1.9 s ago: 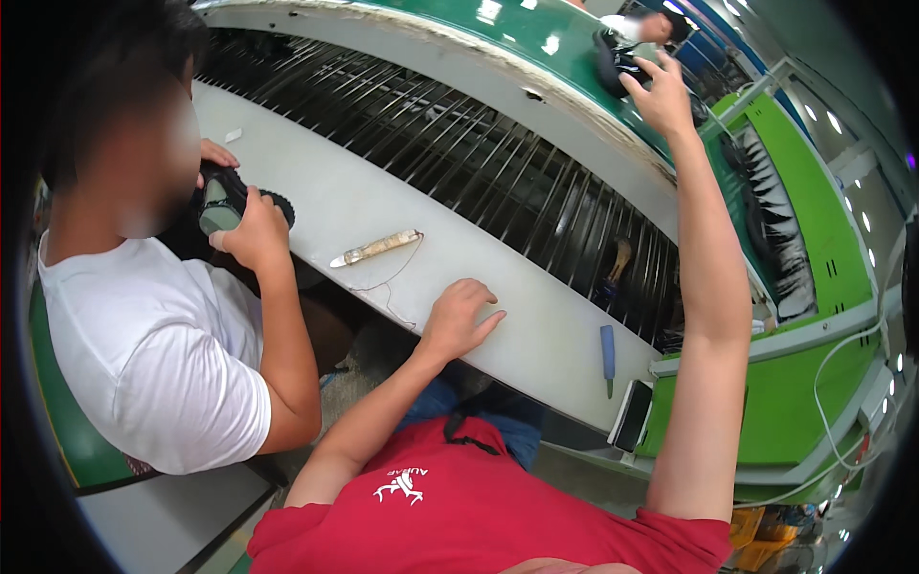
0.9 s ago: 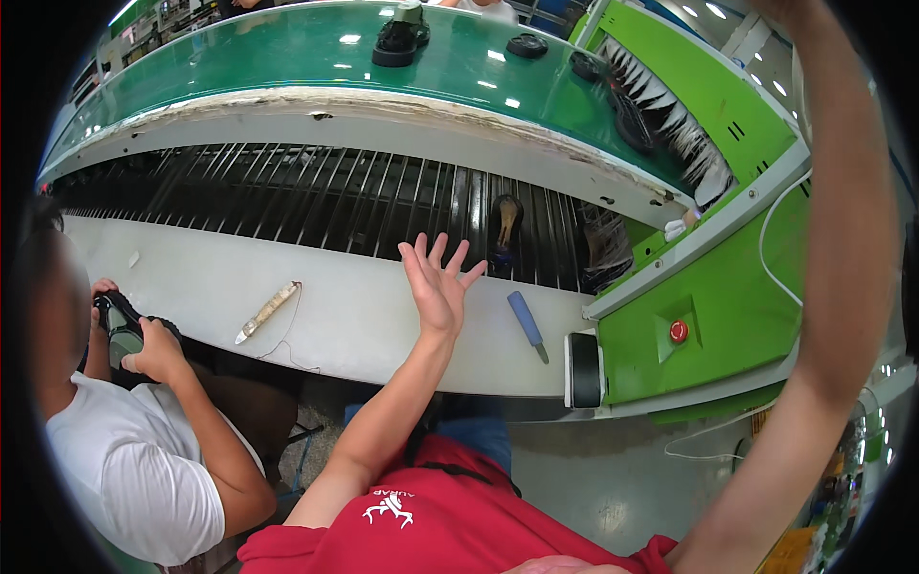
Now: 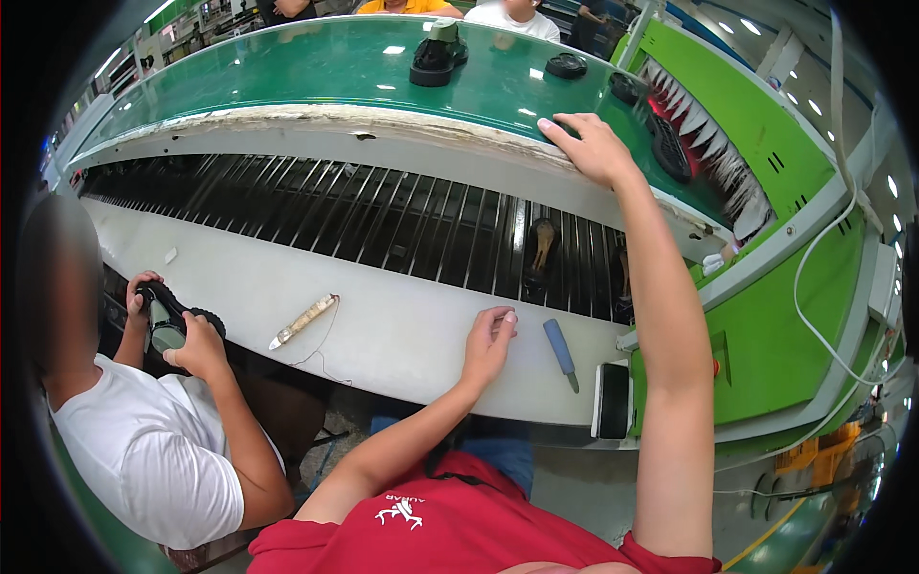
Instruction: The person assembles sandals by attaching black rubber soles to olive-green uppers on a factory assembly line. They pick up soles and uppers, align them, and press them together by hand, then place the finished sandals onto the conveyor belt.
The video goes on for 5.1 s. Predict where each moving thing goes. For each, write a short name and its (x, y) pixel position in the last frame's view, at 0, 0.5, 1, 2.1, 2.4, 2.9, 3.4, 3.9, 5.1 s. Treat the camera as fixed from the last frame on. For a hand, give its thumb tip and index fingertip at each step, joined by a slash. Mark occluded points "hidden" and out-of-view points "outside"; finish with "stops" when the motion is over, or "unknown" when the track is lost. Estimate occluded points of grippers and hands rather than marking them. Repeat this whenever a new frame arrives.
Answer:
left hand: (511, 316)/(511, 311) (519, 323)/(516, 322) (518, 329)/(514, 325) (541, 364)/(533, 355) (539, 366)/(530, 354) (539, 376)/(531, 364) (517, 395)/(511, 379) (537, 325)/(524, 328) (567, 329)/(559, 316)
right hand: (543, 127)/(560, 117) (545, 126)/(560, 110) (540, 123)/(554, 102) (596, 106)/(607, 101) (596, 96)/(607, 91) (607, 109)/(613, 108) (578, 130)/(585, 124) (583, 145)/(590, 146) (670, 134)/(692, 140)

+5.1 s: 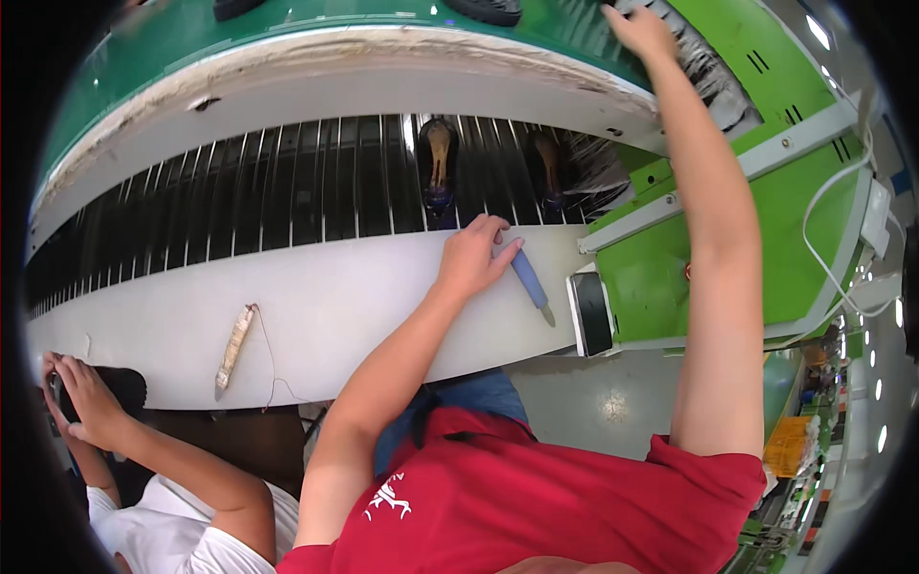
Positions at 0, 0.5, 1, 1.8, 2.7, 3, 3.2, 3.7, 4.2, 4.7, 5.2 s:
black rubber sole: hidden hidden hidden (458, 226) (454, 289) (479, 306) (470, 328) (415, 287) (417, 285) (403, 285) (408, 273)
glossy black upper on olive-green last: (549, 164) (549, 164) (549, 164) (549, 164) (549, 164) (549, 164) (549, 164) (523, 159) (532, 158) (480, 268) (472, 260)
left hand: (517, 248)/(503, 233) (513, 247)/(502, 232) (492, 233)/(488, 223) (402, 201)/(395, 172) (433, 284)/(421, 280) (471, 271)/(444, 256) (448, 254)/(445, 246) (386, 215)/(382, 218) (392, 217)/(382, 217) (370, 221)/(361, 218) (381, 202)/(377, 191)
right hand: (603, 12)/(625, 18) (648, 51)/(670, 59) (630, 2)/(636, 1) (463, 212)/(474, 168) (467, 279)/(472, 251) (496, 266)/(506, 237) (502, 254)/(476, 244) (508, 185)/(546, 161) (540, 184)/(557, 150) (493, 330)/(489, 273) (468, 282)/(496, 231)

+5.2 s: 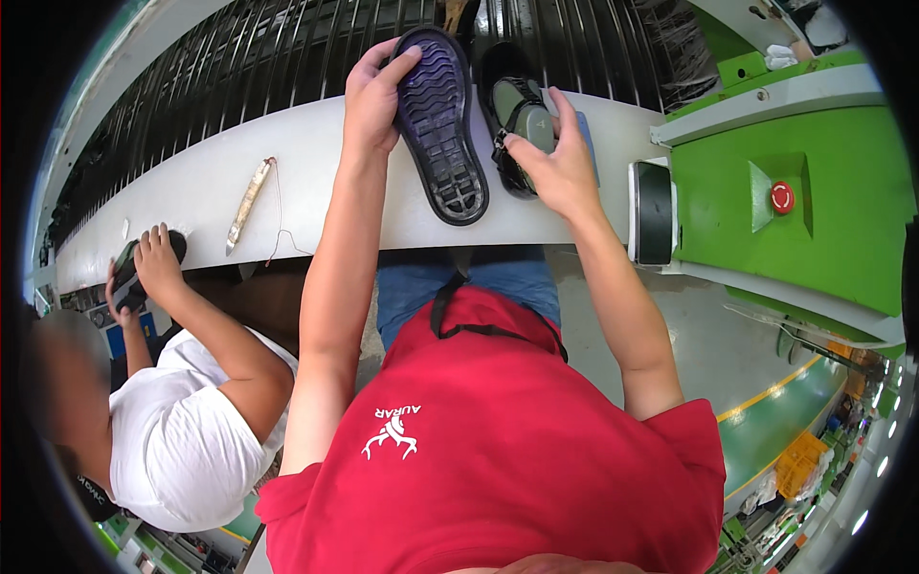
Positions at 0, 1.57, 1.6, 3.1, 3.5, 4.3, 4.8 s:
black rubber sole: (441, 126) (418, 77) (417, 77) (416, 75) (420, 78) (419, 83) (442, 105)
glossy black upper on olive-green last: (517, 119) (464, 186) (463, 187) (458, 191) (459, 191) (459, 198) (514, 151)
left hand: (411, 48)/(413, 42) (470, 141)/(434, 48) (472, 140)/(435, 48) (476, 134)/(427, 49) (469, 131)/(433, 52) (474, 137)/(441, 63) (477, 139)/(441, 56)
right hand: (507, 141)/(554, 95) (465, 285)/(510, 201) (465, 285)/(510, 201) (463, 289)/(506, 202) (464, 287)/(506, 201) (464, 291)/(507, 202) (506, 265)/(533, 176)

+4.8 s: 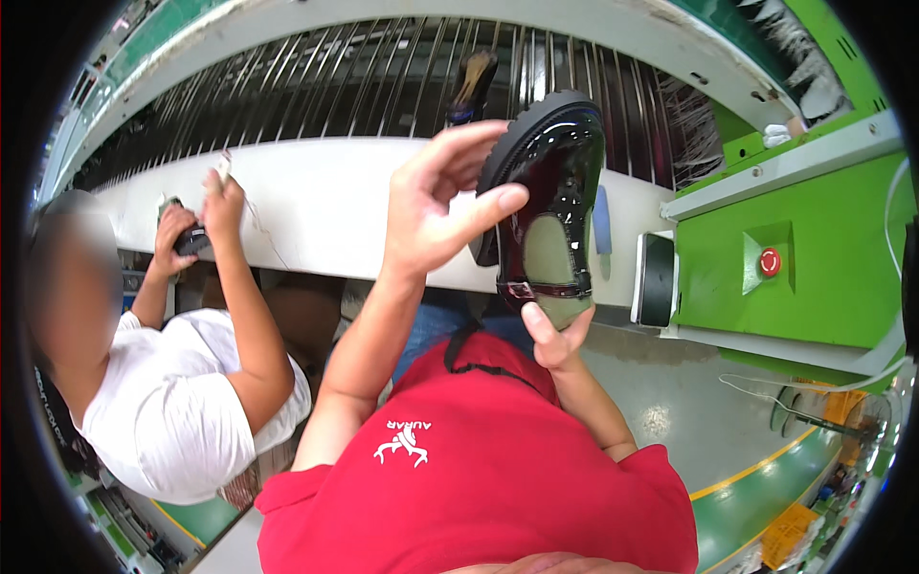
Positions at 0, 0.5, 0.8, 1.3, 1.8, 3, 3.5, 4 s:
black rubber sole: (498, 165) (529, 150) (524, 157) (490, 92) (470, 191) (448, 208) (468, 224) (434, 239)
glossy black upper on olive-green last: (550, 212) (584, 193) (579, 192) (509, 189) (455, 278) (512, 190) (527, 198) (501, 217)
left hand: (527, 197)/(508, 126) (521, 195)/(511, 153) (515, 191)/(509, 165) (500, 172)/(451, 107) (383, 198)/(433, 180) (415, 134)/(429, 98) (422, 153)/(458, 116) (374, 134)/(449, 77)
right hand: (528, 310)/(559, 237) (574, 287)/(580, 219) (564, 281)/(566, 236) (503, 285)/(566, 208) (477, 255)/(493, 195) (548, 280)/(583, 218) (570, 275)/(580, 222) (549, 307)/(582, 237)

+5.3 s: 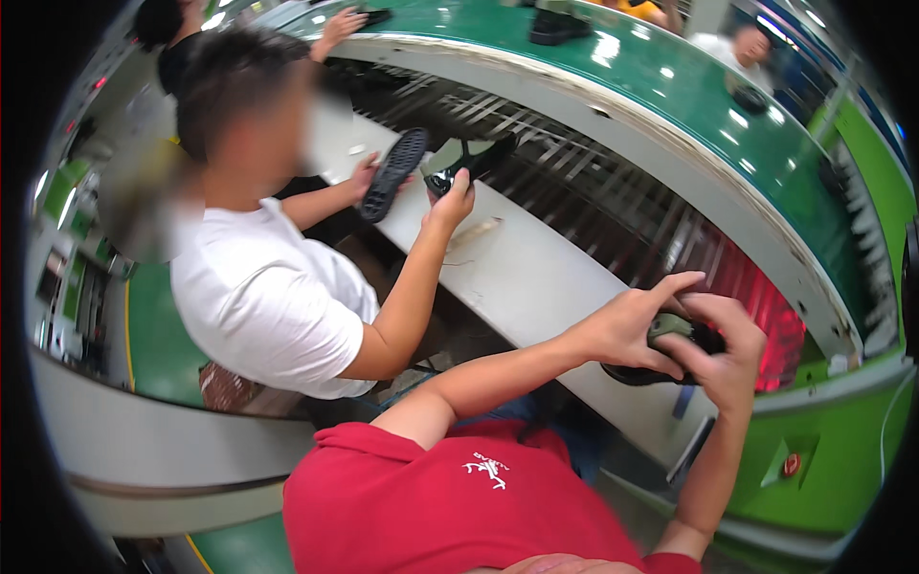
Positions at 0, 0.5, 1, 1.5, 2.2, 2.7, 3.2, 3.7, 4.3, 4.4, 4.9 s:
black rubber sole: (639, 376) (657, 355) (683, 342) (677, 344) (693, 359) (631, 372) (600, 394) (598, 390) (600, 397) (601, 398) (631, 406)
glossy black upper on olive-green last: (672, 342) (657, 318) (645, 322) (647, 329) (669, 349) (603, 353) (603, 365) (605, 364) (604, 369) (605, 370) (635, 384)
left hand: (675, 382)/(700, 285) (664, 347)/(671, 290) (644, 345)/(662, 293) (634, 367)/(647, 305) (650, 384)/(653, 328) (575, 366)/(618, 335) (567, 397)/(587, 334) (572, 411)/(603, 334) (574, 400)/(607, 347) (574, 400)/(609, 351) (613, 396)/(651, 363)
right hand: (689, 341)/(704, 301) (730, 321)/(694, 288) (719, 331)/(690, 298) (704, 342)/(679, 305) (707, 357)/(696, 326) (611, 413)/(658, 331) (618, 404)/(633, 373) (609, 398)/(611, 382) (607, 402)/(641, 356) (605, 405)/(644, 365) (628, 420)/(659, 379)

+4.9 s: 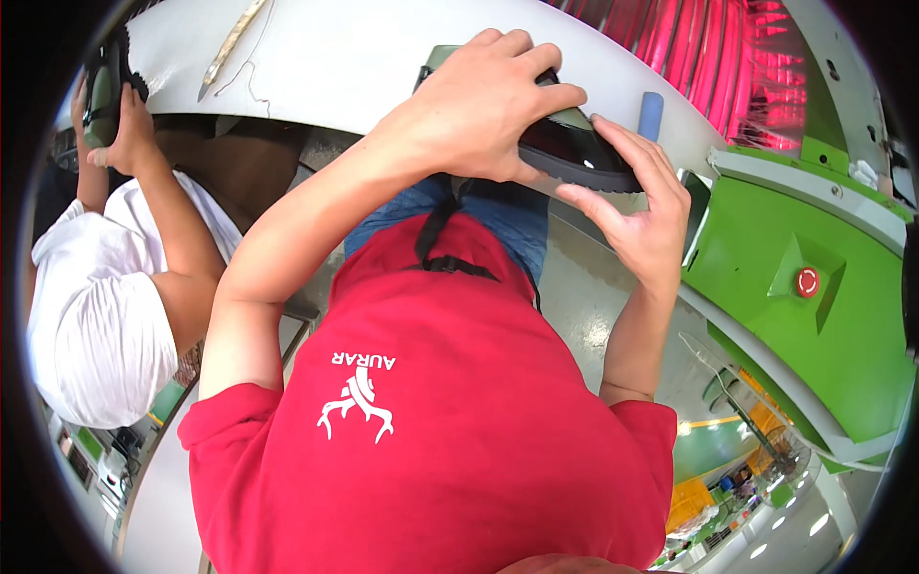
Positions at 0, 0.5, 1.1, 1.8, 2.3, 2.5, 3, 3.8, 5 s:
black rubber sole: (560, 169) (601, 162) (503, 93) (507, 93) (493, 95) (491, 91) (520, 109) (517, 118) (528, 153)
glossy black upper on olive-green last: (557, 132) (576, 120) (522, 63) (525, 61) (516, 66) (513, 62) (545, 77) (506, 20) (565, 96)
left hand: (528, 154)/(578, 96) (557, 175)/(583, 88) (485, 97)/(473, 6) (482, 95)/(468, 13) (475, 97)/(460, 26) (465, 88)/(460, 27) (484, 51)/(470, 23) (564, 194)/outside (548, 196)/(571, 50)
right hand: (561, 192)/(598, 122) (604, 183)/(688, 112) (540, 134)/(605, 47) (509, 144)/(585, 57) (506, 154)/(612, 55) (510, 135)/(609, 59) (521, 142)/(625, 64) (730, 98)/outside (621, 98)/(602, 43)

